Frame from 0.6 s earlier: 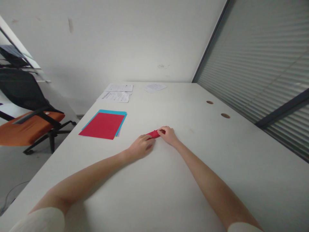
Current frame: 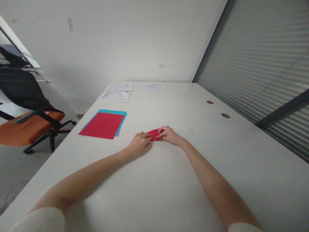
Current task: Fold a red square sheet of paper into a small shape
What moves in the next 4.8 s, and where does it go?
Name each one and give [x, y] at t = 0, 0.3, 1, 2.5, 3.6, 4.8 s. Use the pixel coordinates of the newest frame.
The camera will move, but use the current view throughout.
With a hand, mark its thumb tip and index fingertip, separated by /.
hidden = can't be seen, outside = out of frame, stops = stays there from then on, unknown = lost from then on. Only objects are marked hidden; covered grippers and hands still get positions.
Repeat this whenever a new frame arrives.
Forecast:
left hand: [151, 143]/[153, 140] [150, 143]/[151, 141] [151, 144]/[151, 142] [154, 149]/[153, 147] [154, 148]/[151, 146] [157, 150]/[156, 143]
right hand: [158, 139]/[156, 139] [159, 140]/[157, 140] [159, 140]/[157, 138] [157, 133]/[157, 134] stops

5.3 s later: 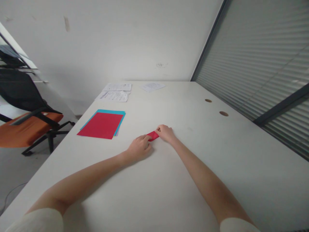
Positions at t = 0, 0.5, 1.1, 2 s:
left hand: [149, 145]/[152, 140] [150, 148]/[152, 148] [152, 150]/[155, 143] [152, 151]/[155, 143]

